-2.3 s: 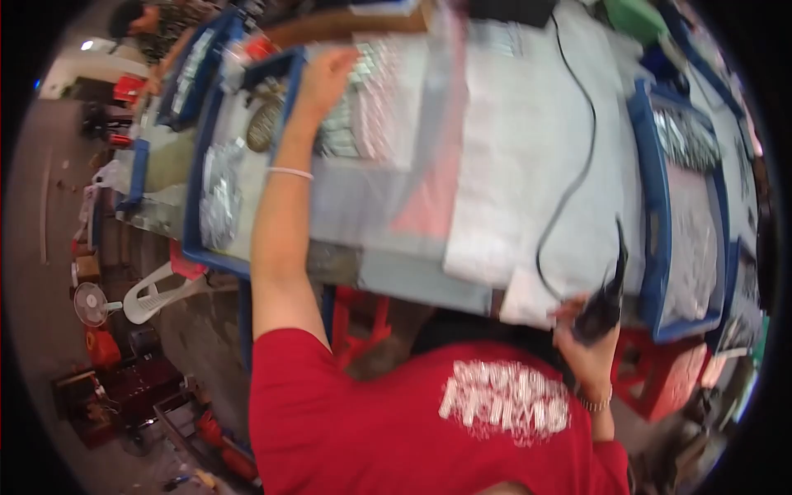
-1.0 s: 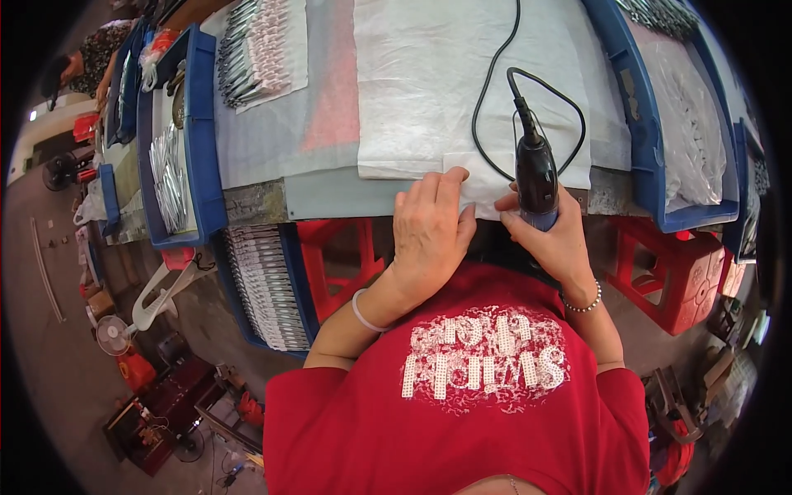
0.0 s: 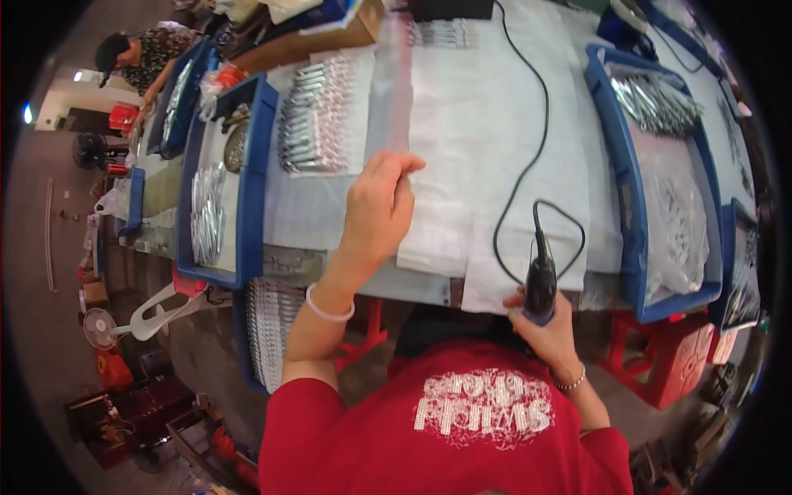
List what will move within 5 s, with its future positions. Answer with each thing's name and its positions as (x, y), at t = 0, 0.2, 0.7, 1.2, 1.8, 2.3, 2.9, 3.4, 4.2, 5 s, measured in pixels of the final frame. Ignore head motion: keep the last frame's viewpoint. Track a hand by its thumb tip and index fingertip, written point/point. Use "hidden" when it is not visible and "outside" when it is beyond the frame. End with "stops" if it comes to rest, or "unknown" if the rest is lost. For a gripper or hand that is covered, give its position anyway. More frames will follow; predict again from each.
black and blue corded rotary tool: (541, 287) (536, 290) (529, 293) (527, 289) (598, 307) (580, 327) (547, 317) (587, 361) (522, 360) (514, 358)
slim silver metal part with white tip: hidden hidden (452, 53) (447, 45) (456, 305) (496, 331) (505, 316) (510, 313) stops
left hand: (400, 179)/(413, 164) (417, 90)/(425, 79) (451, 52)/(451, 45) (452, 54)/(446, 46) (450, 306)/(469, 314) (495, 317)/(512, 337) (497, 308)/(516, 329) (513, 321)/(523, 326) (514, 320)/(524, 331) (517, 323)/(524, 336)
right hand: (513, 315)/(523, 291) (511, 319)/(520, 296) (510, 321)/(517, 300) (508, 320)/(518, 298) (547, 327)/(562, 290) (533, 345)/(549, 307) (516, 341)/(524, 309) (547, 376)/(572, 320) (497, 400)/(528, 340) (482, 380)/(513, 345)

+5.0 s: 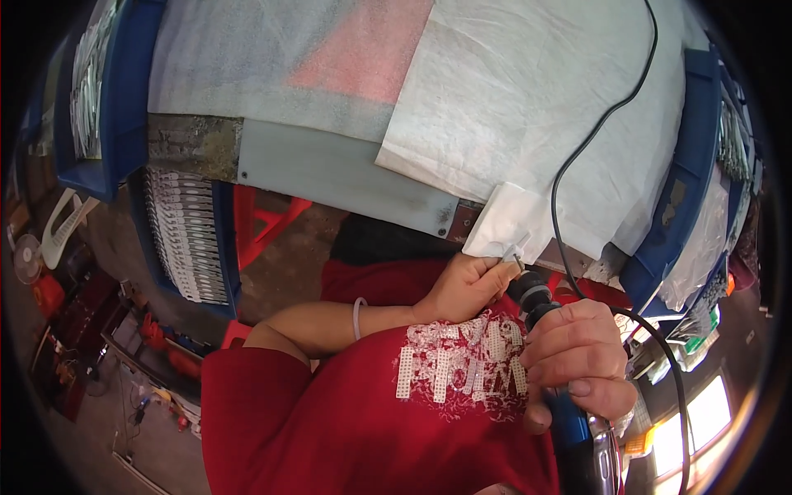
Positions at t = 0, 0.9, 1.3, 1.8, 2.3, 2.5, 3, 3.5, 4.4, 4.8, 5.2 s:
right hand: (515, 413)/(576, 388) (529, 423)/(599, 397) (532, 422)/(602, 392) (526, 415)/(588, 389) (530, 421)/(602, 395) (524, 421)/(594, 396) (516, 412)/(586, 388) (534, 422)/(608, 391) (524, 420)/(608, 396) (524, 414)/(605, 391) (520, 408)/(592, 388)

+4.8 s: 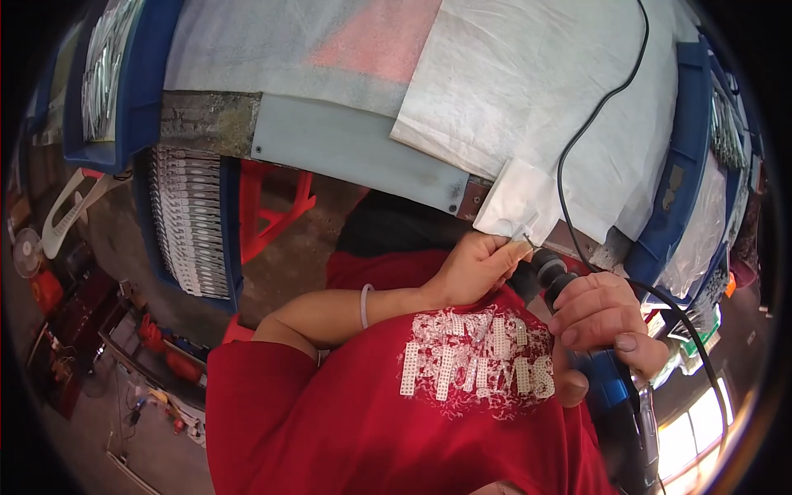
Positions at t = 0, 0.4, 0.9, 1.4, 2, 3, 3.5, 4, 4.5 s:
black and blue corded rotary tool: (606, 374) (600, 375) (659, 338) (623, 261) (621, 277) (629, 286) (628, 280) (619, 317) (606, 336)
slim silver metal part with white tip: (519, 233) (518, 233) (519, 240) (327, 25) hidden hidden hidden hidden hidden
slim silver metal part with white tip: hidden hidden hidden hidden hidden outside outside hidden (514, 217)
left hand: (523, 245)/(524, 267) (523, 245)/(520, 270) (521, 247)/(527, 265) (335, 44)/(350, 16) outside outside outside unknown
right hand: (545, 384)/(628, 347) (541, 377)/(616, 344) (609, 305)/(644, 265) (579, 260)/(600, 229) (574, 279)/(602, 242) (584, 290)/(611, 252) (587, 283)/(612, 246) (572, 318)/(606, 283) (551, 339)/(589, 300)

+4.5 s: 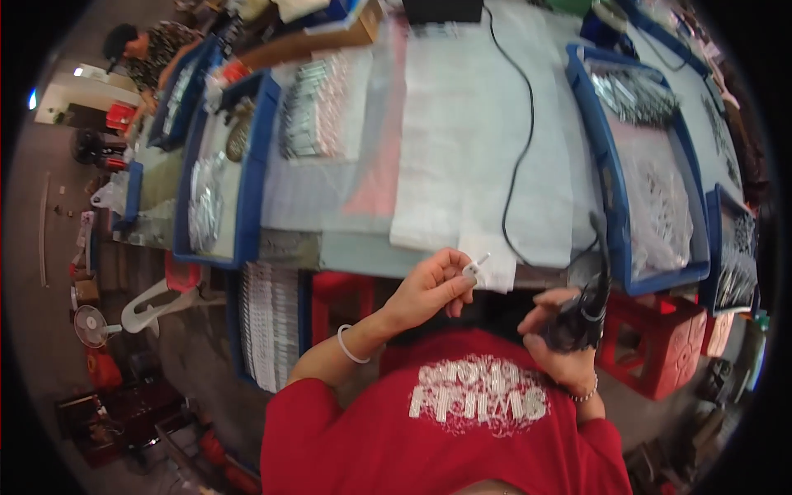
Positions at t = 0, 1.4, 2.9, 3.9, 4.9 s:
black and blue corded rotary tool: (577, 322) (542, 288) (506, 312) (516, 311) (513, 309)
slim silver metal part with white tip: (470, 269) (499, 290) (502, 293) stops
left hand: (471, 277)/(474, 269) (496, 291)/(511, 305) (507, 301)/(514, 314) (508, 300)/(519, 308) (507, 301)/(519, 307)
right hand: (528, 341)/(542, 298) (512, 316)/(516, 284) (480, 337)/(514, 299) (491, 354)/(518, 289) (484, 338)/(515, 295)

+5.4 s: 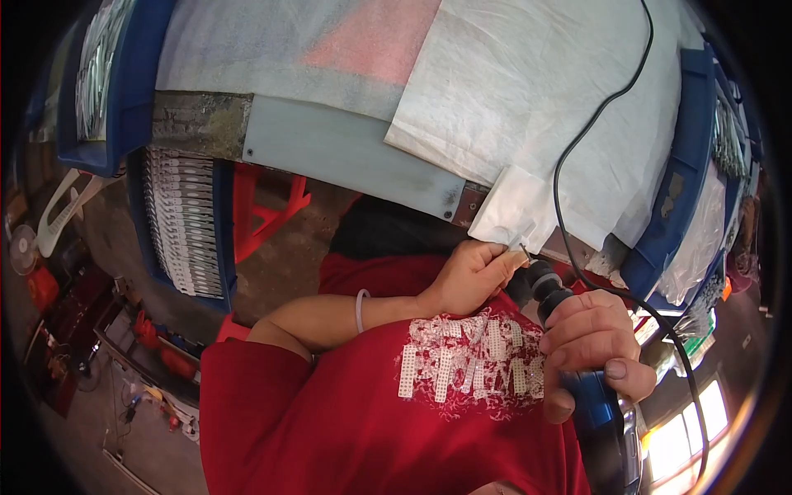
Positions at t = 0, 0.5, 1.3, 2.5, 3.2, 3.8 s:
black and blue corded rotary tool: (590, 389) (595, 386) (596, 392) (605, 270) (586, 261) (587, 246)
right hand: (537, 416)/(618, 372) (543, 406)/(612, 359) (549, 408)/(613, 366) (561, 272)/(584, 244) (542, 270)/(565, 243) (546, 254)/(565, 230)

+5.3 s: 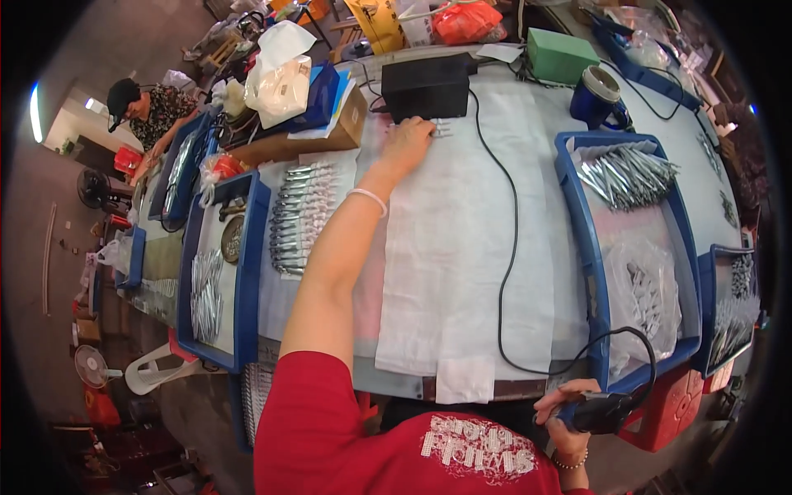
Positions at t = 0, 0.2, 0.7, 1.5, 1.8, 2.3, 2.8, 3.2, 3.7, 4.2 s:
black and blue corded rotary tool: (594, 413) (590, 403) (574, 409) (537, 431) (511, 402) (524, 404) (457, 457) (453, 453) (441, 446) (444, 449)
slim silver metal part with white tip: hidden hidden (434, 139) (453, 414) (458, 408) (467, 397) stops
left hand: (429, 136)/(431, 128) (433, 135)/(434, 127) (433, 145)/(428, 137) (448, 407)/(468, 419) (456, 392)/(471, 412) (459, 394)/(479, 408) (470, 404)/(484, 409) (471, 404)/(482, 411) (473, 406)/(482, 414) (472, 404)/(473, 421)
right hand: (547, 418)/(570, 382) (539, 412)/(560, 378) (525, 419)/(546, 384) (491, 438)/(504, 404) (482, 422)/(488, 396) (486, 421)/(493, 390) (443, 481)/(463, 441) (436, 470)/(459, 442) (420, 458)/(447, 435) (424, 460)/(446, 435)

